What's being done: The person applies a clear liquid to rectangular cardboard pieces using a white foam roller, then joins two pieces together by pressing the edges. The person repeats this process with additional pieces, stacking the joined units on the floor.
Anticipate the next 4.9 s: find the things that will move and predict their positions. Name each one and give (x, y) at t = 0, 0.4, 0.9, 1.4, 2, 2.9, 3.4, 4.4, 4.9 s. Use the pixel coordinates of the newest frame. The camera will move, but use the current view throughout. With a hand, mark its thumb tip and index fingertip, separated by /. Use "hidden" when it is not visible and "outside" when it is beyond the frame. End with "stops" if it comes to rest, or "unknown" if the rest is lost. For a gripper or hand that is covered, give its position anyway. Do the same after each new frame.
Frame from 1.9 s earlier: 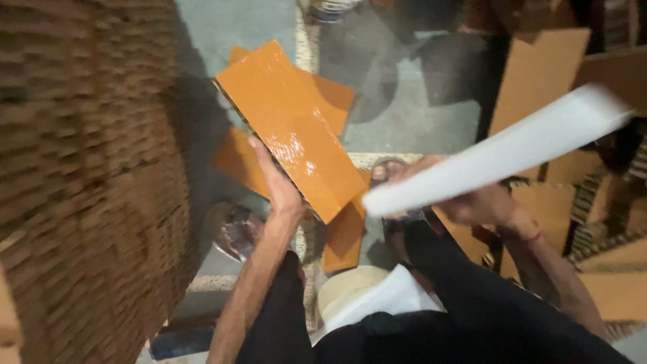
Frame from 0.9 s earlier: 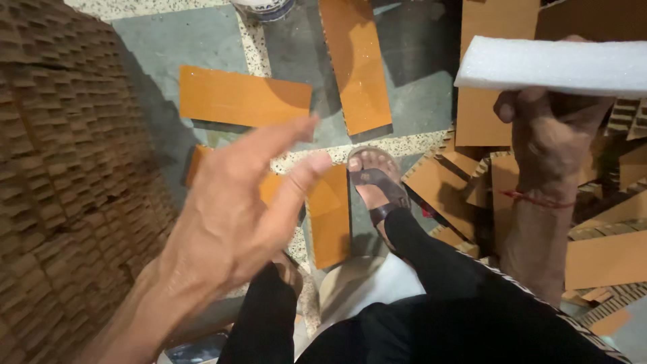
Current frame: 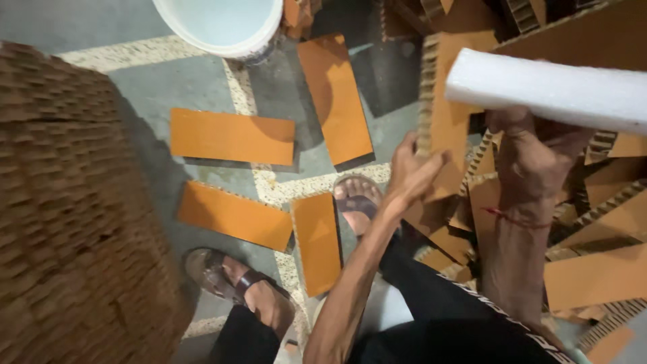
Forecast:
white foam applicator: (551, 91) outside outside outside (399, 20) (417, 172) (434, 51) (444, 76) (437, 36)
rectangular honeycomb cardboard piece: (450, 116) (302, 157) (217, 168) (223, 165) (257, 164) (270, 140) (282, 170) stops
left hand: (448, 153)/(426, 135) (285, 180)/(333, 157) (198, 193)/(260, 146) (208, 186)/(265, 148) (246, 183)/(285, 155) (263, 179)/(296, 151) (271, 184)/(316, 180) (259, 188)/(306, 165) (261, 187)/(314, 170)
right hand: (511, 115)/(567, 86) outside outside outside (283, 93)/(294, 69) (304, 195)/(300, 167) (316, 91)/(333, 75) (356, 96)/(376, 72) (326, 75)/(341, 72)

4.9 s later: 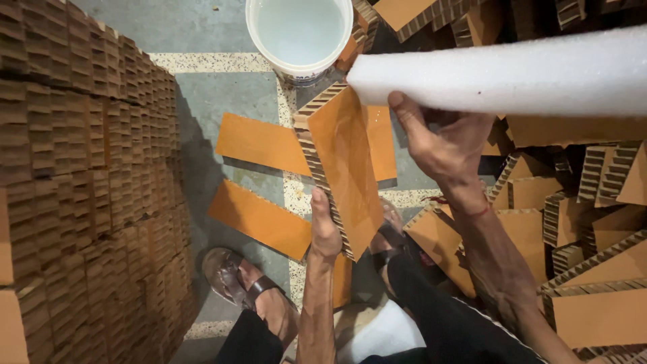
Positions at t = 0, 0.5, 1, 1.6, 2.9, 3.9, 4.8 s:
white foam applicator: (500, 77) (502, 110) (494, 109) (461, 234) (444, 229) (457, 134) (452, 83)
rectangular honeycomb cardboard piece: (342, 170) (342, 170) (341, 167) (311, 162) (298, 164) (300, 165) (293, 164)
left hand: (311, 190)/(358, 183) (312, 190)/(358, 183) (310, 187)/(357, 179) (283, 177)/(324, 164) (268, 177)/(313, 162) (268, 179)/(309, 154) (265, 186)/(297, 161)
right hand: (394, 98)/(407, 97) (399, 100)/(433, 76) (392, 122)/(407, 97) (404, 264)/(378, 237) (389, 263)/(365, 234) (375, 144)/(375, 125) (398, 140)/(394, 126)

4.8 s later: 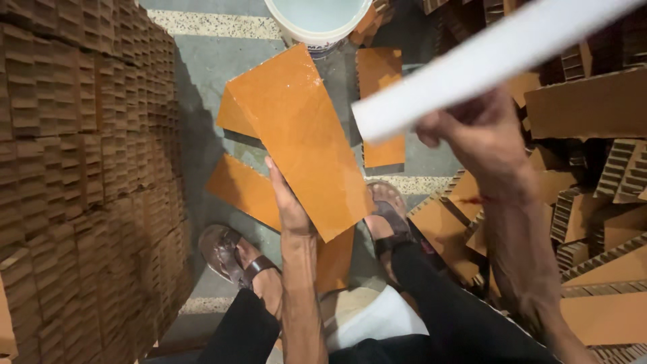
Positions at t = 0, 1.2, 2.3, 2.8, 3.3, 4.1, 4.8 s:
white foam applicator: (490, 59) (397, 82) (450, 192) (456, 129) (476, 231) (431, 154) (470, 224)
rectangular honeycomb cardboard piece: (300, 142) (295, 147) (273, 139) (281, 141) (268, 141) (290, 131) (267, 139)
left hand: (269, 163)/(304, 139) (266, 164)/(321, 145) (244, 169)/(270, 136) (252, 165)/(284, 137) (243, 170)/(269, 136) (266, 162)/(300, 137) (238, 167)/(270, 134)
right hand: (422, 120)/(418, 105) (394, 111)/(378, 119) (393, 225)/(365, 198) (362, 169)/(338, 128) (396, 233)/(373, 212) (331, 162)/(321, 135) (443, 262)/(400, 219)

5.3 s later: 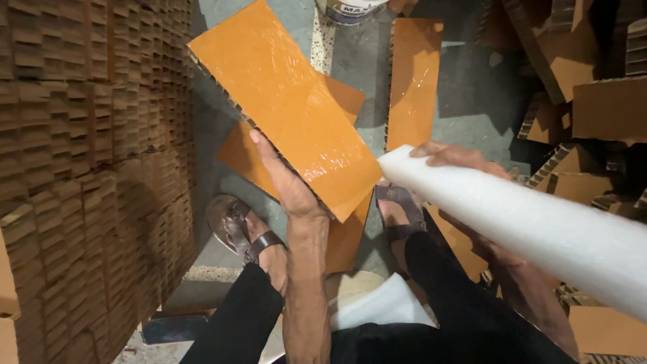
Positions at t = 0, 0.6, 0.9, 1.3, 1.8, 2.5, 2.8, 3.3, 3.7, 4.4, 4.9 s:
white foam applicator: (521, 224) (534, 209) (532, 224) outside outside (530, 109) (553, 62) (552, 29) (483, 5) (415, 14) (429, 6)
rectangular honeycomb cardboard piece: (286, 109) (279, 111) (288, 111) (333, 126) (285, 113) (251, 117) (254, 114) (255, 114) (257, 117) (254, 120) (253, 115)
left hand: (251, 138)/(285, 101) (247, 143)/(273, 104) (259, 141)/(295, 106) (297, 136)/(339, 117) (254, 138)/(286, 106) (264, 148)/(233, 122) (264, 149)/(233, 123) (267, 149)/(235, 124) (271, 149)/(237, 125) (259, 151)/(237, 128) (265, 152)/(226, 132)
right hand: (435, 210)/(430, 174) (443, 189)/(442, 165) (418, 219)/(404, 201) (414, 25)/(406, 30) (541, 42)/(572, 17) (499, 120)/(505, 99) (526, 109)/(509, 99) (516, 82)/(492, 70) (427, 55)/(414, 57) (411, 63)/(391, 52) (462, 124)/(478, 105)

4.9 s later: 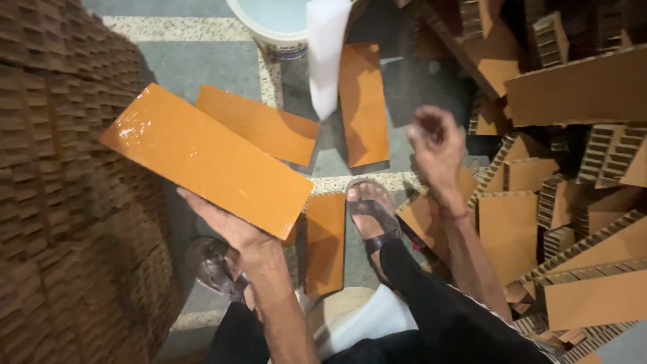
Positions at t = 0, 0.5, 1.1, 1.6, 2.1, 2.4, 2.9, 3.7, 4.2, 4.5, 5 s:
rectangular honeycomb cardboard piece: (206, 162) (218, 161) (245, 151) (261, 147) (231, 153) (266, 147) (293, 157) stops
rectangular honeycomb cardboard piece: (487, 55) (487, 55) (467, 91) (402, 94) (520, 133) (349, 131) (318, 144) stops
left hand: (223, 194)/(182, 183) (213, 200)/(208, 165) (216, 180)/(241, 144) (248, 190)/(272, 155) (218, 195)/(239, 157) (257, 182)/(297, 158) (283, 172)/(312, 152) (285, 172)/(315, 156) (287, 173)/(315, 155) (290, 172)/(315, 154) (292, 170)/(316, 153)
right hand: (411, 133)/(420, 113) (504, 60)/(451, 64) (455, 164)/(432, 130) (418, 202)/(411, 174) (442, 235)/(400, 173) (384, 252)/(382, 156) (364, 242)/(352, 162) (363, 239)/(349, 163) stops

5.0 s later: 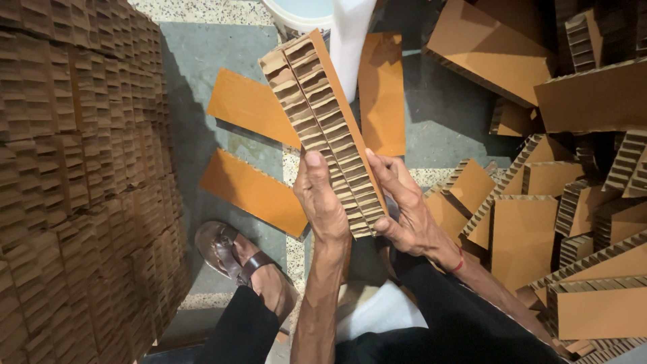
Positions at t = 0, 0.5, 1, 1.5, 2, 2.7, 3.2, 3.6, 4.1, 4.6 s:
rectangular honeycomb cardboard piece: (316, 142) (318, 142) (320, 142) (322, 142) (324, 141) (332, 133) (337, 133) (333, 133) (334, 132) (306, 138)
rectangular honeycomb cardboard piece: (341, 131) (341, 131) (343, 132) (344, 134) (347, 133) (359, 133) (364, 132) (361, 132) (362, 132) (341, 138)
left hand: (310, 156)/(334, 140) (313, 156)/(334, 139) (316, 157)/(335, 138) (317, 157)/(337, 141) (321, 159)/(336, 139) (374, 166)/(314, 135) (382, 169)/(320, 136) (379, 168)/(317, 136) (378, 166)/(318, 135) (340, 155)/(286, 132)
right hand: (376, 228)/(367, 153) (375, 227)/(369, 153) (376, 228)/(370, 155) (375, 227)/(370, 154) (370, 223)/(373, 154) (361, 216)/(374, 163) (359, 218)/(374, 160) (360, 216)/(374, 161) (361, 217)/(375, 161) (376, 220)/(404, 146)

